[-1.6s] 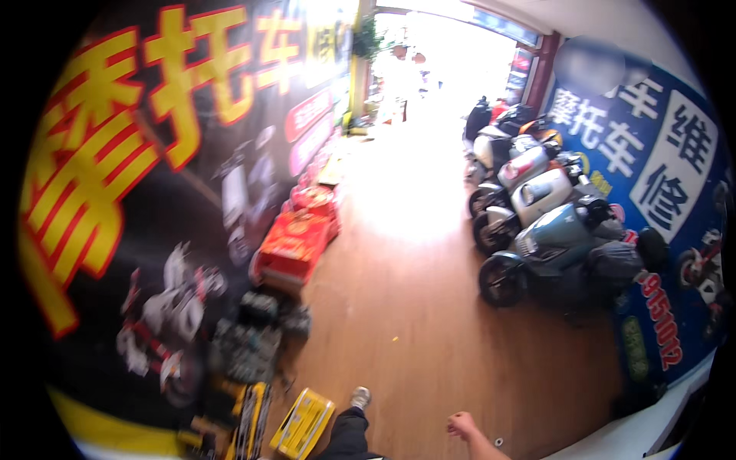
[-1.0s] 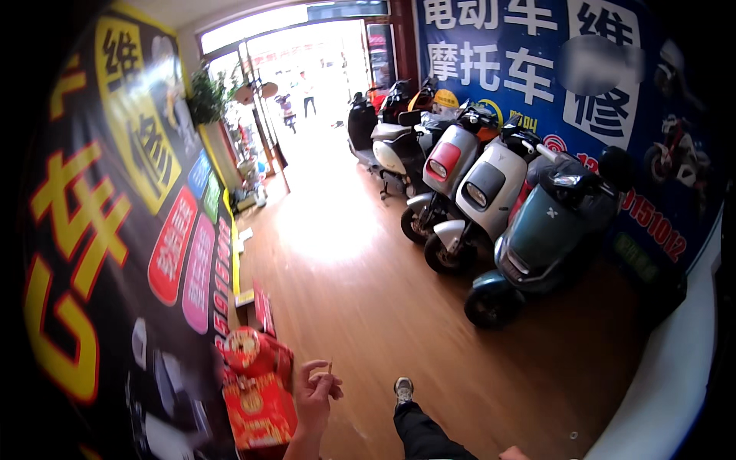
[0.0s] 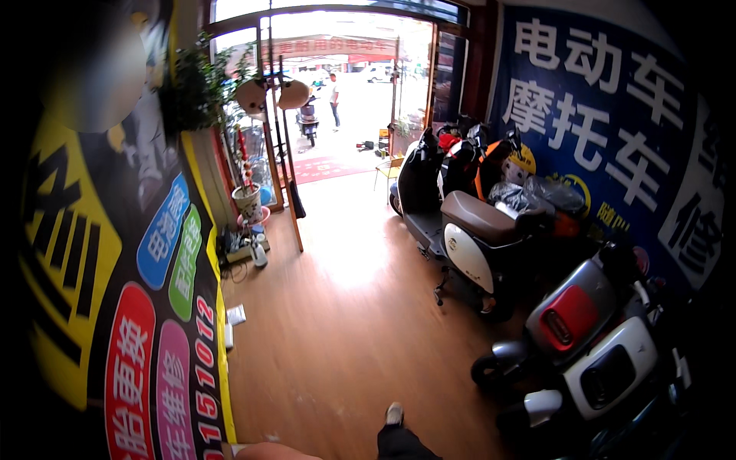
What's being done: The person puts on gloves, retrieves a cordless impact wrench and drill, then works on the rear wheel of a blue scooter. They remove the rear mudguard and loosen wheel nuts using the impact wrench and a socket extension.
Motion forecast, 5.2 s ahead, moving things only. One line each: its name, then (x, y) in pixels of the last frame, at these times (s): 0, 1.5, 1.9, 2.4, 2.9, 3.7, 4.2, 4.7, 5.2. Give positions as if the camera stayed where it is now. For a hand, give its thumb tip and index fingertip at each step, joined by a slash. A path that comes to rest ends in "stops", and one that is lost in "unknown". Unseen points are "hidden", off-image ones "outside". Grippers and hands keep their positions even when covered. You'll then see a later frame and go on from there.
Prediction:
left hand: outside (353, 84)/(357, 81) (344, 83)/(347, 80) (351, 82)/(354, 80) (359, 83)/(362, 83) (352, 128)/(350, 128) (355, 127)/(354, 128) (354, 130)/(354, 131) (350, 125)/(349, 127)
right hand: outside (383, 179)/(384, 181) (386, 158)/(387, 160) (377, 162)/(377, 163) (377, 122)/(378, 124) (374, 134)/(373, 135) (369, 132)/(368, 133) (391, 122)/(392, 124) (417, 117)/(419, 118)

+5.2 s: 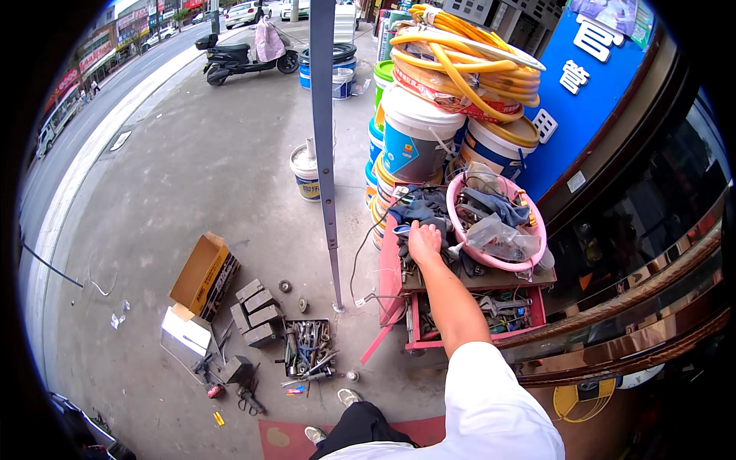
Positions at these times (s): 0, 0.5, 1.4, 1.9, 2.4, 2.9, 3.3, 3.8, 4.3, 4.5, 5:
grey and black work glove: (416, 219) (409, 218) outside hidden hidden (67, 393) (58, 370) (56, 345) (57, 338) stops
grey and black work glove: hidden (407, 229) outside outside hidden hidden (51, 363) (51, 346) (53, 338) stops
right hand: (417, 233)/(419, 228) (418, 218)/(434, 210) outside outside unknown

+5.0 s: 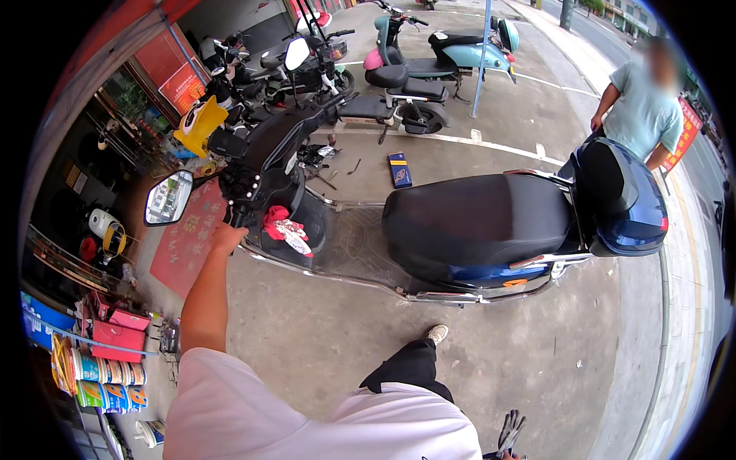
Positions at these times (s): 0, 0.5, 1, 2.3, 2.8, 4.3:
grey and black work glove: (509, 432) (497, 451) (540, 418) (622, 302) (620, 316) (587, 343)
grey and black work glove: (509, 436) (495, 455) (538, 420) (623, 303) (622, 317) hidden
left hand: (241, 232)/(221, 226) (284, 225)/(281, 225) (558, 153)/(551, 152) (571, 162)/(543, 174) (577, 158)/(552, 171) (615, 318)/(610, 314)
right hand: (504, 441)/(509, 440) outside (548, 428)/(545, 434) (633, 306)/(631, 305) (631, 320)/(630, 319) (577, 335)/(573, 337)

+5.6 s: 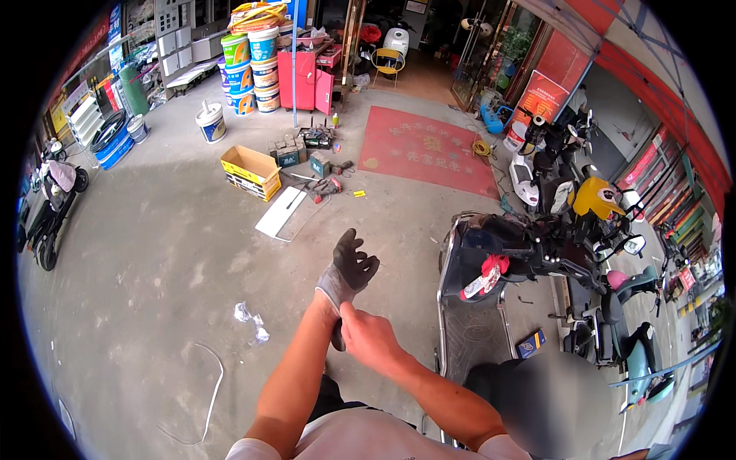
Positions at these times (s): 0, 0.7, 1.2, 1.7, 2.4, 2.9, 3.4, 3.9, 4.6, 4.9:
grey and black work glove: (347, 270) (299, 161) (290, 98) (351, 103) hidden hidden hidden hidden hidden hidden
grey and black work glove: (339, 333) (333, 180) (305, 118) (345, 106) (392, 114) (384, 124) (405, 123) (410, 108) hidden hidden
left hand: (375, 261)/(361, 234) (322, 146)/(333, 148) (286, 83)/(299, 83) (370, 94)/(372, 105) (383, 91)/(381, 104) (390, 119)/(389, 124) (414, 106)/(409, 112) (397, 97)/(400, 107) (388, 105)/(377, 109) (389, 101)/(391, 109)
right hand: (347, 324)/(349, 318) (331, 157)/(332, 159) (292, 118)/(294, 124) (330, 112)/(334, 112) (375, 106)/(384, 105) (397, 126)/(404, 125) (378, 133)/(389, 133) (411, 110)/(415, 111) (401, 110)/(404, 117) (370, 129)/(375, 134)

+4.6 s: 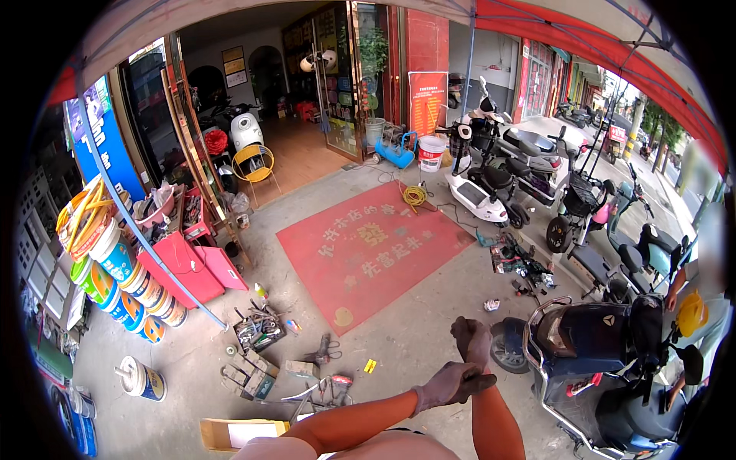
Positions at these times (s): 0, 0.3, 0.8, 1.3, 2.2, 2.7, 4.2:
left hand: (493, 380)/(471, 389) (472, 359)/(473, 359) (460, 379)/(470, 375) (490, 401)/(495, 396) (492, 323)/(550, 369) (505, 346)/(547, 392) (510, 337)/(553, 358)
right hand: (457, 327)/(459, 326) (424, 373)/(427, 366) (422, 393)/(420, 372) (431, 365)/(433, 368) (458, 387)/(455, 371) (486, 369)/(482, 370) (472, 356)/(464, 350)

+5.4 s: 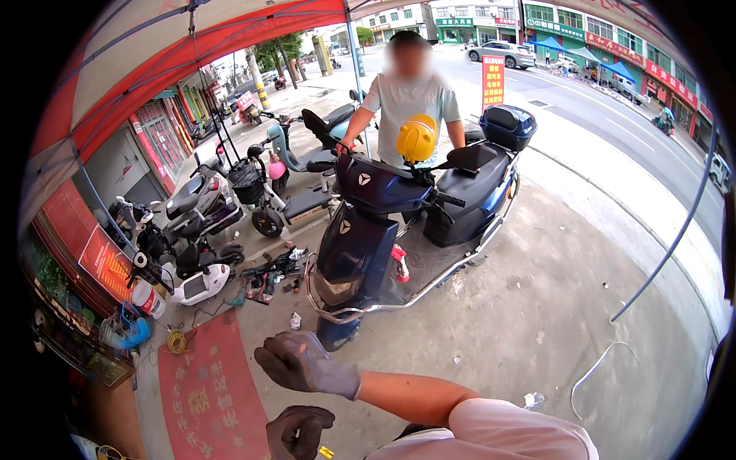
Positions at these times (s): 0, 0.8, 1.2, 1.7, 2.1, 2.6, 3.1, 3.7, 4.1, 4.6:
left hand: (315, 425)/(317, 415) (341, 389)/(338, 375) outside outside outside outside outside outside outside outside
right hand: (260, 357)/(273, 363) (313, 425)/(320, 425) (463, 373)/(469, 375) (379, 392)/(389, 392) (376, 449)/(381, 447) outside outside outside outside outside

